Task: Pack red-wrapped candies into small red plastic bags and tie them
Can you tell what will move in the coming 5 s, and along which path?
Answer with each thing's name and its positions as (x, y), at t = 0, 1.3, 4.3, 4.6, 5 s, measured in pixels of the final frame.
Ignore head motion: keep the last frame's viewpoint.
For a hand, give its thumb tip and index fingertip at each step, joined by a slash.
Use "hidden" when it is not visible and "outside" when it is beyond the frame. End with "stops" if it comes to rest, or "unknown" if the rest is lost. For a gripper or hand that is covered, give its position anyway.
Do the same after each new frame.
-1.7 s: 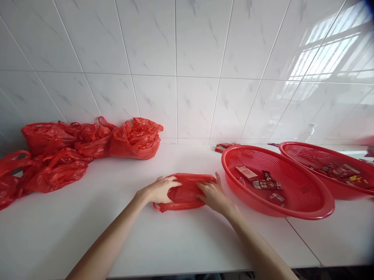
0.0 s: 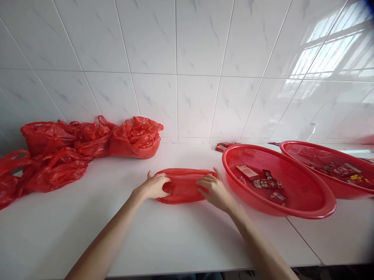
bunch of red-wrapped candies: (268, 183) (268, 183) hidden (251, 176) (249, 169)
pale pink candy packet: (248, 171) (248, 171) (248, 171) (247, 168) (244, 163)
left hand: (168, 195)/(172, 187) (185, 185)/(187, 185) (208, 226)/(212, 229) stops

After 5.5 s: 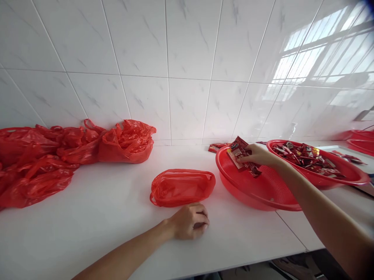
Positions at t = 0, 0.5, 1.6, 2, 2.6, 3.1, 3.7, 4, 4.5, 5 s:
bunch of red-wrapped candies: (243, 156) (197, 192) (202, 187) (202, 186) (204, 182) (206, 181) (199, 185) (196, 181) (195, 179) (188, 179)
pale pink candy packet: (235, 159) (192, 203) (188, 180) (174, 183) (183, 183) (191, 186) hidden hidden hidden (191, 189)
left hand: (205, 227)/(210, 228) (185, 179)/(188, 168) (179, 181)/(180, 176) (168, 177)/(172, 175) (177, 185)/(182, 171) (189, 188)/(189, 186) (201, 192)/(200, 180) (194, 188)/(196, 181) (193, 189)/(195, 177) (174, 176)/(175, 162)
right hand: (237, 161)/(238, 158) (196, 199)/(195, 195) (194, 184)/(194, 180) (195, 181)/(198, 179) (199, 175)/(199, 175) (201, 171)/(201, 174) (196, 173)/(196, 178) (198, 171)/(194, 173) (199, 171)/(196, 174) (195, 181)/(193, 176)

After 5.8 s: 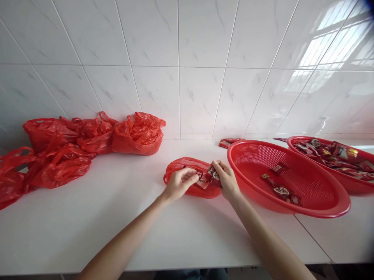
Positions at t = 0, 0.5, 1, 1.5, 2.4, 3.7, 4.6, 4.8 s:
small red plastic bag: (193, 176) (193, 176) (193, 176) (194, 179) (187, 170) (190, 166) (190, 163) (193, 164)
bunch of red-wrapped candies: (207, 177) (199, 174) (191, 174) (194, 175) (183, 170) hidden hidden hidden
left hand: (197, 178)/(199, 174) (195, 171)/(198, 169) (180, 161)/(180, 162) (179, 169)/(182, 166) (164, 165)/(163, 149) (166, 128)/(168, 123) (195, 135)/(197, 133) (185, 132)/(185, 124)
right hand: (213, 161)/(212, 169) (206, 167)/(202, 168) (204, 168)/(203, 166) (205, 169)/(203, 165) (208, 180)/(204, 162) (231, 136)/(227, 130) (202, 155)/(198, 147) unknown

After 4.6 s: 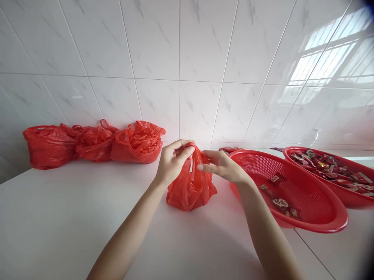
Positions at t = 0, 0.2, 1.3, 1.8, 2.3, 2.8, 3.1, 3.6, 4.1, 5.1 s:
small red plastic bag: (191, 184) (192, 183) (196, 173) (190, 178) (187, 170) (189, 184) (189, 184) (190, 171) (191, 185) (186, 190)
left hand: (195, 147)/(196, 144) (185, 144)/(184, 136) (174, 146)/(176, 150) (171, 138)/(172, 142) (174, 140)/(175, 143) (177, 146)/(181, 149) (177, 155)/(176, 159) (175, 146)/(179, 148) (191, 152)/(196, 154) (187, 162)/(188, 165)

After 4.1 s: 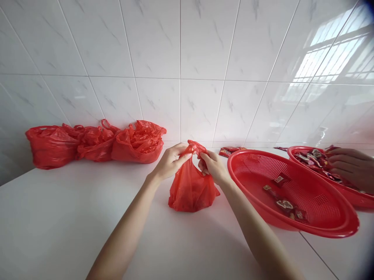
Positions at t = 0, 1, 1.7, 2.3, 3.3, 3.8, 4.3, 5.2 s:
small red plastic bag: (192, 187) (187, 192) (188, 190) (185, 187) (186, 188) (187, 186) (183, 195) (192, 190)
left hand: (192, 153)/(197, 156) (188, 163)/(189, 166) (192, 162)/(191, 171) (189, 157)/(189, 163) (184, 162)/(186, 156) (191, 154)/(186, 165) (185, 146)/(184, 156) (192, 160)/(191, 161)
right hand: (200, 154)/(200, 159) (196, 169)/(189, 162) (199, 171)/(192, 164) (192, 165)/(187, 163) (197, 166)/(198, 167) (187, 170)/(188, 150) (175, 179)/(181, 183) (204, 170)/(199, 170)

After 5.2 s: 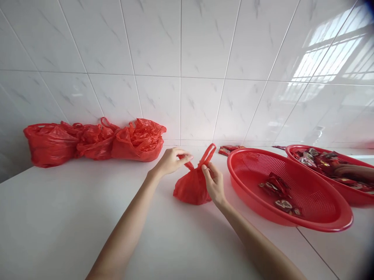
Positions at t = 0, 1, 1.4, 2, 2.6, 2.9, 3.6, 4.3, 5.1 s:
small red plastic bag: (193, 187) (190, 182) (188, 187) (191, 193) (195, 183) (194, 181) (194, 183) (194, 188) (183, 182)
left hand: (193, 157)/(192, 158) (198, 158)/(197, 156) (204, 160)/(199, 169) (196, 153)/(195, 155) (187, 150)/(181, 143) (194, 165)/(188, 173) (194, 154)/(195, 161) (204, 164)/(204, 171) (188, 148)/(187, 154)
right hand: (204, 167)/(199, 167) (207, 166)/(205, 172) (202, 170)/(199, 171) (199, 171)/(196, 174) (204, 167)/(200, 167) (204, 167)/(200, 167) (201, 171)/(195, 169) (202, 169)/(198, 173) (191, 184)/(190, 183)

